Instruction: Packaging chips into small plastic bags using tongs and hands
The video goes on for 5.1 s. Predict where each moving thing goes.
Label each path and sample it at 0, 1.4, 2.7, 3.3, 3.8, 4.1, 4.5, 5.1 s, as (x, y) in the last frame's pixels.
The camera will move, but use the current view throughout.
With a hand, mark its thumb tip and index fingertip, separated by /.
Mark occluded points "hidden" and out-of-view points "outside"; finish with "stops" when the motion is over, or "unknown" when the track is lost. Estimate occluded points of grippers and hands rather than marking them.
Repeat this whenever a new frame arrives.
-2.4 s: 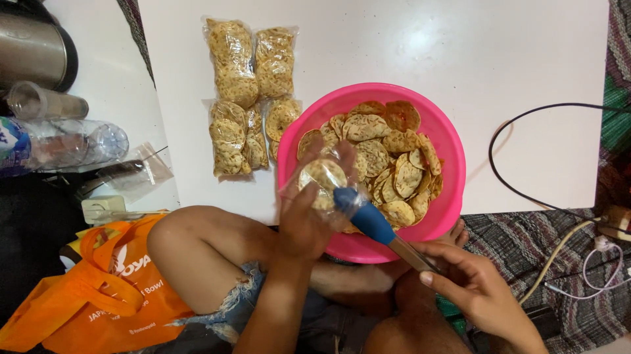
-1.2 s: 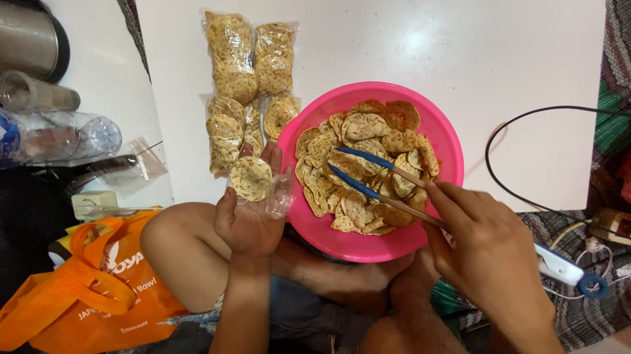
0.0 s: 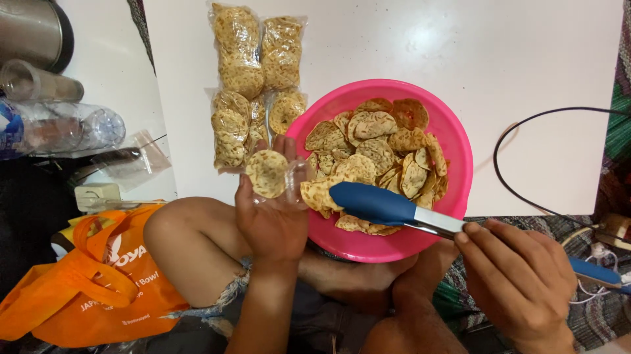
metal tongs with blue tips: (454, 228) (398, 251) (458, 246) (465, 223) (463, 221) (464, 200) (444, 164) (492, 215)
small clear plastic bag of chips: (274, 178) (307, 179) (265, 189) (272, 206) (273, 196) (283, 194) (281, 195) (286, 192)
pale yellow chip: (319, 194) (291, 189) hidden hidden hidden hidden hidden hidden
left hand: (247, 178)/(263, 141) (299, 177)/(271, 136) (263, 185)/(248, 156) (266, 202)/(255, 171) (239, 203)/(252, 162) (244, 199)/(260, 163) (243, 203)/(262, 163) (250, 199)/(266, 159)
right hand: (464, 243)/(461, 233) (420, 279)/(411, 251) (458, 280)/(468, 226) (449, 239)/(455, 197) (442, 238)/(437, 187) (432, 197)/(430, 163) (440, 181)/(428, 154) (501, 248)/(498, 194)

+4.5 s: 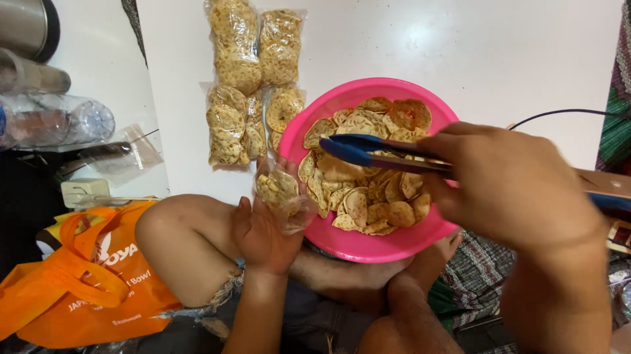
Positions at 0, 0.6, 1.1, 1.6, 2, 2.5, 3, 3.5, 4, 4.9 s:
metal tongs with blue tips: (449, 167) (494, 219) (472, 234) (471, 206) (465, 200) (468, 235) (471, 232) (499, 203) (454, 220) (485, 236)
right hand: (445, 184)/(433, 157) (502, 252)/(500, 198) (452, 239)/(460, 203) (445, 196)/(463, 209) (438, 205)/(446, 196) (446, 257)/(447, 192) (429, 208)/(429, 173) (505, 232)/(519, 188) (420, 217)/(447, 237) (475, 265)/(486, 213)

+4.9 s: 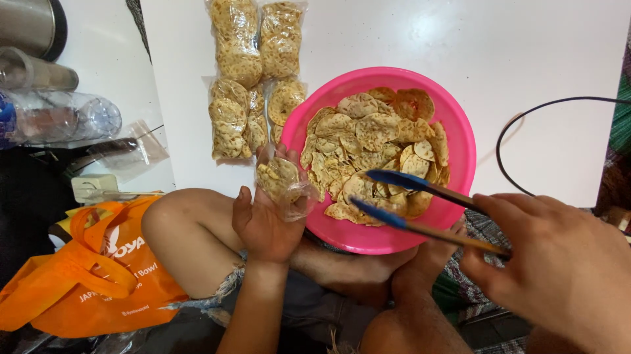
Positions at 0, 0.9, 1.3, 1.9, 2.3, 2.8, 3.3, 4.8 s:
metal tongs with blue tips: (483, 226) (468, 195) (486, 185) (466, 219) (481, 205) (486, 212) (477, 212) (431, 237)
small clear plastic bag of chips: (283, 183) (284, 183) (286, 182) (287, 181) (289, 180) (289, 181) (291, 183) (301, 169)
folded yellow chip: hidden (359, 132) (398, 112) (375, 150) (372, 127) hidden hidden hidden
left hand: (245, 191)/(263, 148) (245, 191)/(264, 149) (248, 192)/(267, 148) (251, 190)/(265, 149) (257, 189)/(265, 148) (255, 188)/(265, 149) (256, 189)/(267, 150) (305, 184)/(277, 146)
right hand: (473, 255)/(484, 202) (496, 219)/(487, 181) (523, 200)/(488, 200) (493, 212)/(451, 218) (482, 229)/(507, 185) (473, 238)/(494, 195) (441, 211)/(476, 221) (456, 261)/(447, 234)

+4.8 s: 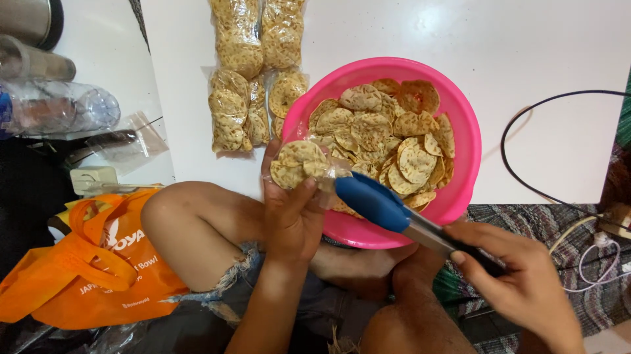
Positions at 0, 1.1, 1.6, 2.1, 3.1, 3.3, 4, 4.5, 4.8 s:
metal tongs with blue tips: (434, 236) (440, 239) (430, 246) (430, 243) (412, 250) (411, 251) (403, 243) (408, 245) (414, 239)
small clear plastic bag of chips: (303, 166) (303, 175) (293, 179) (300, 178) (318, 176) (317, 175) (323, 179) (315, 175) (321, 179)
pale yellow chip: (325, 171) (335, 171) (324, 184) (319, 179) (326, 164) (325, 163) (327, 158) (316, 159) (319, 158)
left hand: (306, 182)/(278, 143) (277, 172)/(272, 153) (291, 172)/(272, 138) (269, 162)/(284, 137) (326, 187)/(321, 142) (327, 185)/(305, 135) (314, 175)/(314, 135) (310, 175)/(298, 138) (326, 186)/(309, 138)
right hand: (459, 261)/(450, 234) (447, 257)/(456, 236) (442, 271)/(441, 246) (437, 261)/(444, 240) (432, 268)/(421, 247) (432, 270)/(421, 246) (424, 267)/(414, 246) (433, 275)/(427, 247) (436, 267)/(434, 243)

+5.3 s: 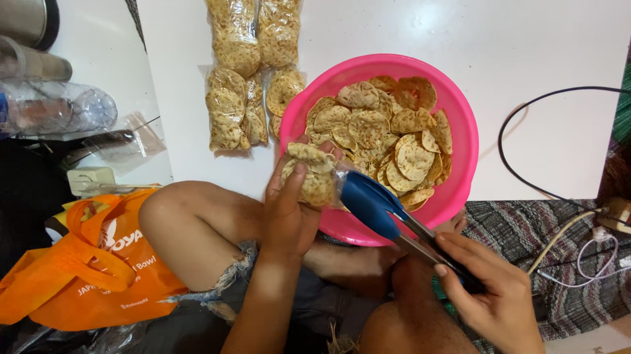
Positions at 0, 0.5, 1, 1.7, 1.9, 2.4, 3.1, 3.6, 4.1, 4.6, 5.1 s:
metal tongs with blue tips: (422, 244) (419, 247) (478, 247) (472, 246) (477, 242) (467, 233) (428, 258) (420, 256) (412, 255) (433, 254) (431, 251)
small clear plastic bag of chips: (314, 175) (315, 173) (302, 175) (303, 176) (306, 175) (307, 177) (311, 156) (314, 155) (307, 154) (308, 152) (300, 148)
pale yellow chip: (311, 154) (314, 154) (296, 156) (301, 158) (304, 157) (305, 160) (302, 136) (310, 136) (313, 139) (317, 138) (303, 133)
half-moon yellow chip: hidden hidden hidden hidden hidden hidden (372, 155) (359, 164) (353, 165) (346, 172) (347, 157)
left hand: (302, 168)/(306, 137) (277, 167)/(301, 132) (270, 177)/(278, 135) (277, 181)/(284, 136) (279, 179)/(287, 135) (278, 182)/(288, 138) (277, 158)/(280, 117) (290, 159)/(288, 117) (327, 175)/(293, 120) (325, 175)/(293, 114) (300, 162)/(284, 114)
right hand: (441, 273)/(441, 244) (442, 273)/(439, 250) (511, 247)/(452, 245) (495, 242)/(453, 236) (504, 233)/(451, 235) (479, 217)/(445, 209) (447, 283)/(434, 254) (437, 286)/(425, 251) (433, 280)/(418, 248) (456, 277)/(438, 243) (447, 271)/(429, 249)

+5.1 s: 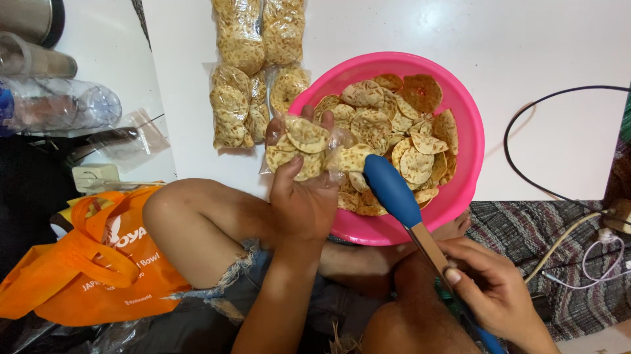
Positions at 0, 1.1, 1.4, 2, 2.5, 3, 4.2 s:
metal tongs with blue tips: (434, 254) (426, 256) (430, 254) (436, 257) (430, 264) (425, 261) (417, 259)
small clear plastic bag of chips: (304, 149) (328, 147) (335, 145) (327, 148) (331, 151) (348, 154) (339, 150)
half-moon yellow chip: (350, 158) (343, 154) (349, 151) (338, 150) (337, 162) hidden hidden
left hand: (303, 163)/(287, 114) (341, 180)/(302, 103) (348, 174)/(304, 110) (337, 170)/(315, 110) (289, 143)/(303, 108) (347, 158)/(316, 114) (351, 163)/(341, 113)
right hand: (450, 274)/(432, 251) (446, 281)/(426, 260) (444, 276)/(433, 249) (458, 283)/(439, 250) (445, 284)/(430, 256) (441, 283)/(430, 253) (436, 285)/(422, 250)

